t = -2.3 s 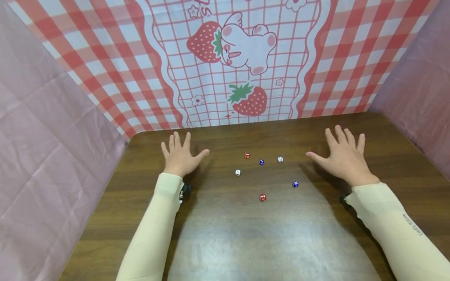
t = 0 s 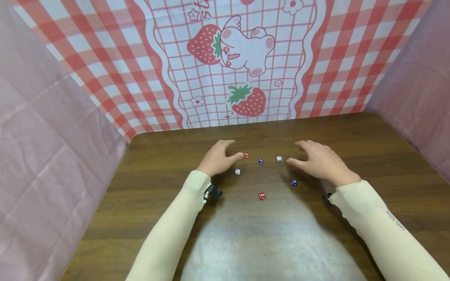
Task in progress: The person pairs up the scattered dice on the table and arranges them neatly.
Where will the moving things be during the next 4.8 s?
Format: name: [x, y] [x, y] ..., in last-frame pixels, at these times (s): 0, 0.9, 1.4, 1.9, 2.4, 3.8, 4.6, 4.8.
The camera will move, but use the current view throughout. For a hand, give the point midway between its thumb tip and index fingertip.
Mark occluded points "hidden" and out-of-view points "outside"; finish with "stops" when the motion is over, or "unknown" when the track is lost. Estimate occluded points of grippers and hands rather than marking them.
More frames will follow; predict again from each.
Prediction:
left hand: [243, 147] [255, 151] [252, 155] [251, 153] [251, 153] [250, 157] stops
right hand: [295, 152] [286, 168] [275, 181] [270, 189] [267, 196] [266, 199] [269, 195] [270, 194]

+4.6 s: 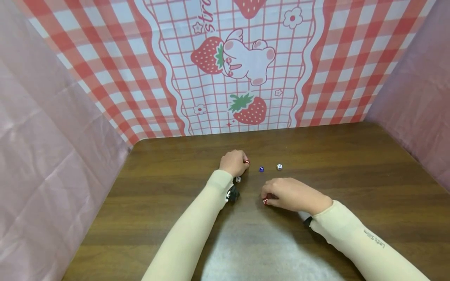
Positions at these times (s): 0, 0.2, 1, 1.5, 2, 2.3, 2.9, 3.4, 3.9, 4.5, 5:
red die: [247, 162] [248, 163] [252, 162] [252, 165] [254, 172] [257, 180] [257, 187] [257, 192] [255, 194] [255, 198] [253, 203]
red die: [265, 201] [266, 200] [269, 195] [272, 191] [272, 191] [274, 192] [274, 194] [273, 194] [274, 195] [274, 199] [275, 201]
left hand: [252, 165] [252, 164] [256, 164] [256, 167] [258, 174] [261, 180] [261, 189] [260, 194] [257, 196] [257, 201] [256, 205]
right hand: [269, 202] [270, 201] [274, 196] [276, 192] [276, 193] [277, 194] [277, 196] [277, 196] [278, 197] [279, 200] [280, 202]

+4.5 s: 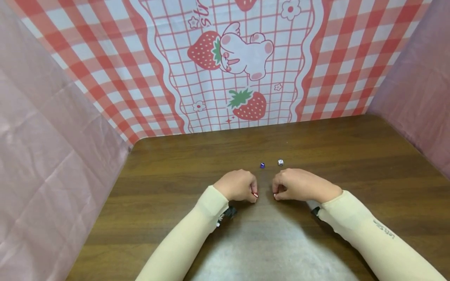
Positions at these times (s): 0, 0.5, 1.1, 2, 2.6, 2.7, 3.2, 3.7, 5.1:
red die: [255, 195] [254, 199] [253, 201] [253, 202] [255, 204] [255, 205] [261, 208] [264, 210] [265, 212]
red die: [275, 195] [276, 197] [277, 198] [277, 200] [277, 202] [276, 204] [272, 208] [268, 211] [269, 213]
left hand: [258, 198] [257, 202] [255, 203] [257, 204] [258, 206] [259, 207] [263, 210] [267, 212] [266, 213]
right hand: [280, 196] [281, 198] [282, 198] [283, 199] [283, 202] [282, 204] [278, 207] [273, 211] [275, 211]

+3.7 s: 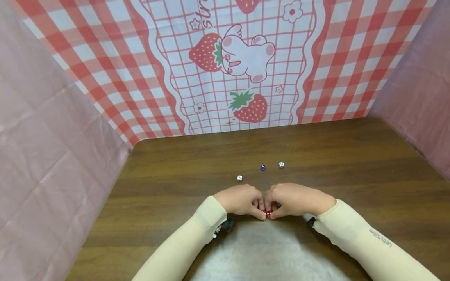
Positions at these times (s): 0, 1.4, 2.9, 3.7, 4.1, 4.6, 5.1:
left hand: [267, 214] [267, 216] [237, 162] [238, 171] [243, 177] [244, 179] [244, 181]
right hand: [273, 214] [276, 214] [299, 169] [291, 167] [285, 166] [286, 169] [284, 172]

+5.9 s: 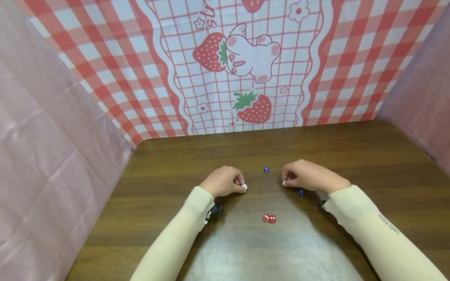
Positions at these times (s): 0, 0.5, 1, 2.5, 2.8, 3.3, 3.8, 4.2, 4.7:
white die: [245, 187] [246, 189] [250, 190] [264, 191] stops
white die: [284, 183] [283, 186] [281, 189] [271, 191] stops
left hand: [248, 188] [251, 190] [254, 192] [267, 193] [268, 194] [269, 193] [264, 183] [267, 168] [271, 168]
right hand: [288, 183] [287, 186] [285, 189] [278, 191] [278, 191] [277, 192] [283, 186] [297, 183] [304, 192]

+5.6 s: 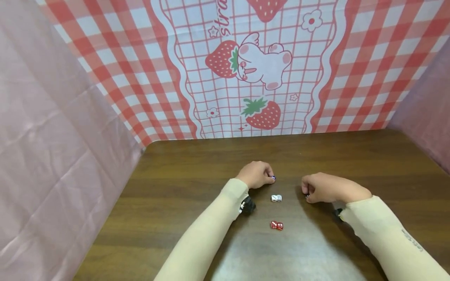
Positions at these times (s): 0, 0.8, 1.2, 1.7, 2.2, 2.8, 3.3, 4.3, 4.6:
blue die: [273, 178] [260, 178] [260, 179] [261, 180] [262, 180] [264, 178] [268, 178] [273, 178] [274, 178]
blue die: [307, 197] [307, 188] [307, 183] [305, 181] [297, 177] [288, 176] [285, 176] [280, 179] [278, 178]
left hand: [276, 179] [264, 180] [264, 180] [263, 180] [265, 181] [267, 180] [271, 179] [276, 180] [277, 180]
right hand: [309, 197] [309, 189] [309, 183] [310, 181] [302, 177] [294, 176] [289, 176] [284, 179] [283, 178]

